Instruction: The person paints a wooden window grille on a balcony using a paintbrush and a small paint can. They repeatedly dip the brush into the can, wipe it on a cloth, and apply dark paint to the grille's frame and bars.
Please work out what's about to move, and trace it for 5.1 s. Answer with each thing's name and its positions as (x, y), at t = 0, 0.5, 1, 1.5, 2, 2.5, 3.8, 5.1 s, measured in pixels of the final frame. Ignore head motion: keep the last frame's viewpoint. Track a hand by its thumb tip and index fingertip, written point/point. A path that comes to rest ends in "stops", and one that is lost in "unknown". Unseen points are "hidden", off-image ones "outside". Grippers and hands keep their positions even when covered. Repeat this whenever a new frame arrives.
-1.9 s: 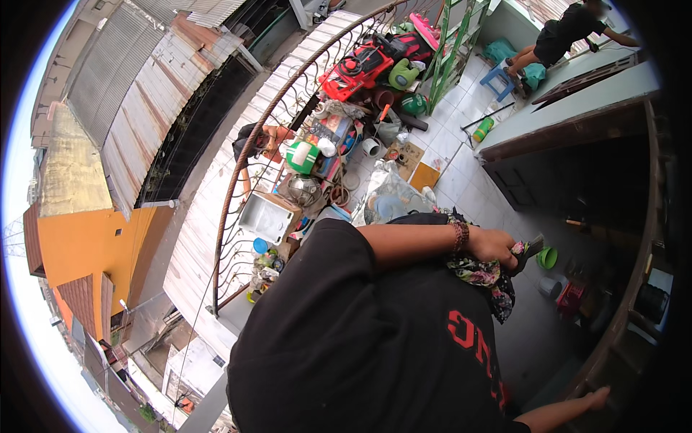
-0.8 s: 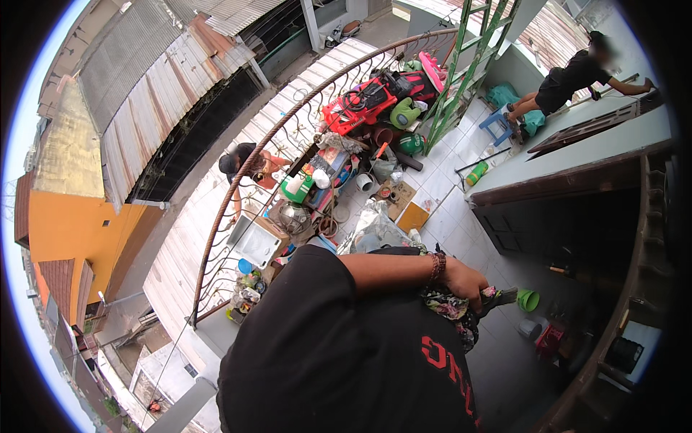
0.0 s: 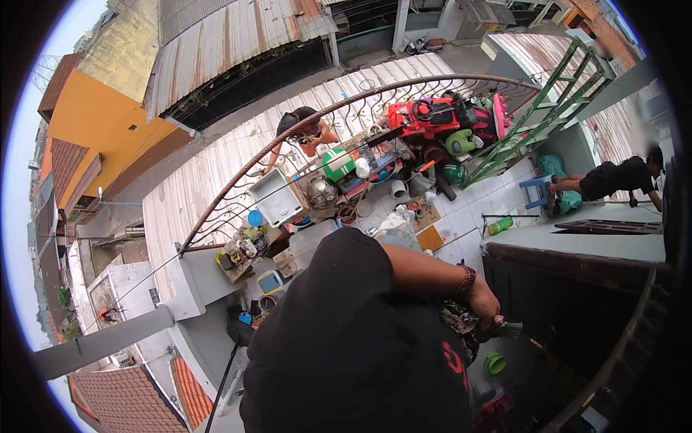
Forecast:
wooden paintbrush with red tip: (504, 328) (483, 370) (497, 356) (511, 342) (515, 313) (520, 339) (526, 395) (540, 361)
black floral cloth: (462, 322) (456, 358) (469, 353) (484, 335) (489, 325) (492, 345) (502, 383) (510, 360)
left hand: (478, 335)/(481, 335) (463, 375)/(465, 370) (485, 365)/(477, 356) (494, 343)/(496, 347) (514, 321)/(495, 317) (512, 342)/(508, 344) (522, 397)/(516, 393) (536, 363)/(533, 363)
right hand: outside outside outside outside outside outside (510, 428)/(510, 430) unknown

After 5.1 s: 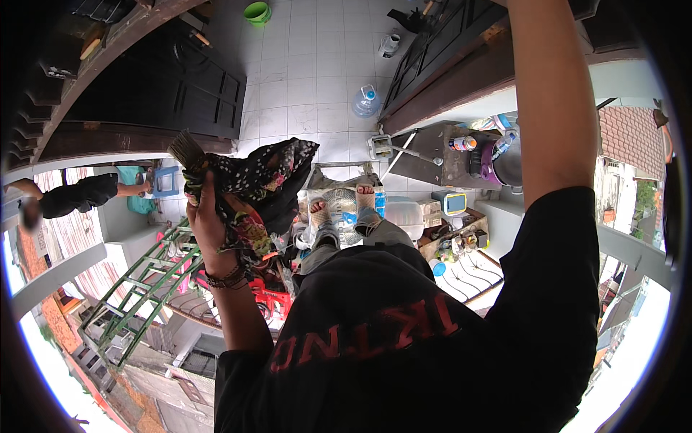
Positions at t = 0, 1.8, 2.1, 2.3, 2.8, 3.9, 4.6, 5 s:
wooden paintbrush with red tip: (198, 171) (186, 273) (187, 267) (188, 270) (185, 232) hidden hidden (327, 232)
black floral cloth: (255, 197) (232, 260) (232, 257) (233, 259) (232, 229) hidden hidden (363, 256)
left hand: (206, 175)/(211, 164) (188, 278)/(194, 266) (190, 273)/(190, 258) (184, 269)/(194, 257) (182, 237)/(194, 226) unknown

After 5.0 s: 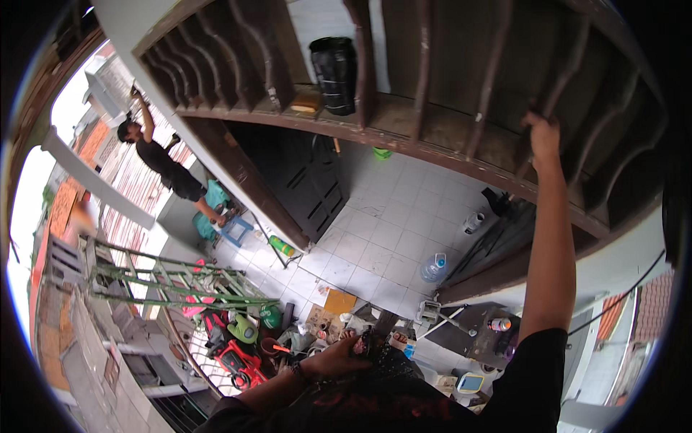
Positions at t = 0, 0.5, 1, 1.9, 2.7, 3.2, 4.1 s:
wooden paintbrush with red tip: (375, 336) (327, 325) (325, 326) (331, 322) (336, 314) (361, 283) (360, 210)
black floral cloth: (391, 363) (348, 348) (340, 343) (344, 340) (370, 333) (399, 320) (386, 258)
left hand: (369, 362)/(373, 343) (337, 335)/(338, 330) (336, 358)/(330, 329) (335, 361)/(331, 329) (346, 335)/(346, 329) (373, 308)/(374, 301) (368, 239)/(373, 228)
right hand: (523, 111)/(522, 100) (516, 83)/(512, 88) (526, 84)/(521, 88) (544, 102)/(541, 103) (509, 107)/(511, 96) (502, 108)/(506, 97) (514, 119)/(516, 104)

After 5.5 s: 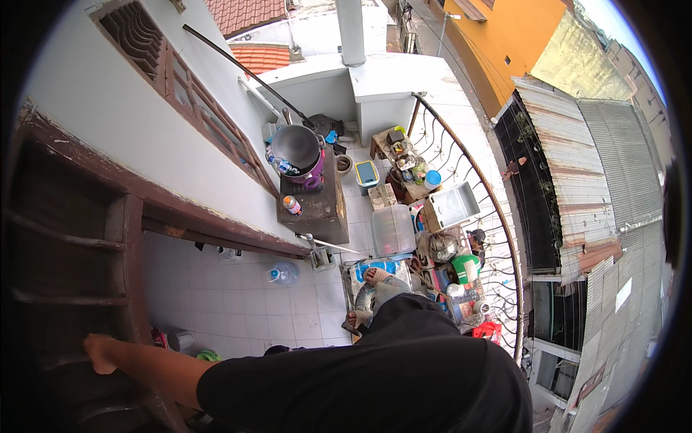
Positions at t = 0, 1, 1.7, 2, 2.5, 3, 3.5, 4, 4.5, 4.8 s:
wooden paintbrush with red tip: hidden hidden hidden hidden outside outside outside (165, 417) (163, 352) (203, 371)
black floral cloth: hidden hidden hidden (216, 414) (231, 423) (192, 427) (174, 417) (192, 413) (212, 386) (210, 388)
left hand: (154, 399)/(138, 406) (98, 326)/(88, 333) (135, 338)/(131, 342) (195, 431)/(193, 428) outside outside (142, 425)/(142, 427) (170, 412)/(170, 411) (194, 400)/(196, 395) (190, 417)/(187, 388)
right hand: (100, 360)/(91, 346) (108, 371)/(100, 357) (100, 357)/(95, 352) (106, 360)/(94, 348) (99, 346)/(93, 332) (98, 344)/(95, 334) (101, 349)/(91, 327) (186, 405)/(174, 398) (190, 365)/(191, 356) (220, 370)/(225, 364)

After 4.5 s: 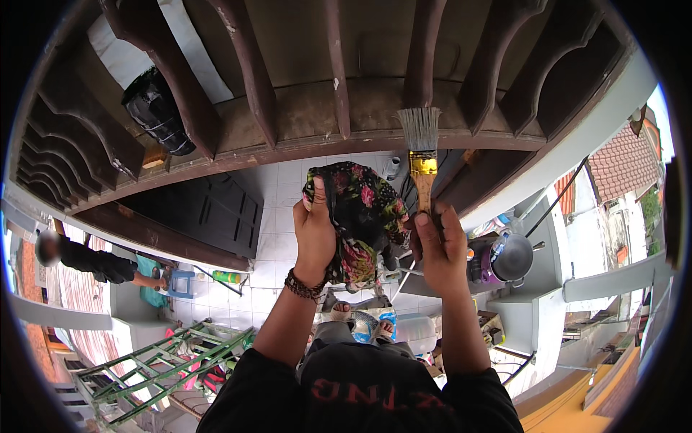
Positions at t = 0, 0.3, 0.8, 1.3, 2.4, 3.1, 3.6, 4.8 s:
wooden paintbrush with red tip: (423, 173) (382, 213) (459, 214) (395, 226) (422, 240) (404, 270) (442, 290) (454, 274)
black floral cloth: (357, 219) (366, 225) (368, 218) (403, 220) (408, 234) (396, 252) (394, 254) (392, 308)
left hand: (331, 188)/(330, 186) (312, 182)/(350, 182) (310, 183)/(347, 177) (387, 183)/(395, 181) (378, 213)/(390, 188) (385, 203)/(390, 199) (384, 238)/(398, 223) (414, 270)/(426, 264)
right hand: (416, 217)/(416, 211) (396, 246)/(391, 244) (448, 265)/(460, 236) (395, 281)/(398, 235) (444, 271)/(427, 268) (410, 308)/(416, 295) (468, 303)/(471, 293) (454, 276)/(451, 268)

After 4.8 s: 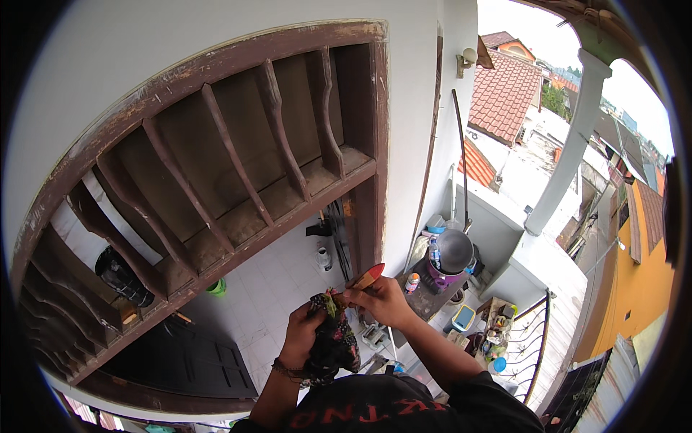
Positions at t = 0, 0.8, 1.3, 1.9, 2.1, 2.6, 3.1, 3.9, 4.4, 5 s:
wooden paintbrush with red tip: (349, 291) (360, 284) (343, 287) (343, 294) (337, 271) (382, 264) (348, 268) (341, 269) (321, 276) (304, 290)
black floral cloth: (331, 341) (348, 338) (330, 333) (312, 299) (326, 310) (318, 321) (332, 321) (308, 319) (317, 324) (323, 334)
left hand: (325, 306)/(334, 299) (336, 307)/(345, 303) (304, 291)/(323, 288) (295, 288)/(314, 281) (320, 291)/(329, 285) (293, 292)/(310, 287) (322, 292)/(333, 292) (274, 288)/(304, 286) (313, 301)/(318, 296) (295, 306)/(305, 300)
right hand: (348, 292)/(347, 289) (352, 292)/(352, 291) (344, 302)/(342, 287) (348, 288)/(347, 283) (334, 271)/(335, 267) (382, 238)/(378, 240) (350, 249)/(351, 253) (332, 270)/(335, 251) (326, 285)/(322, 276) (351, 333)/(360, 332)

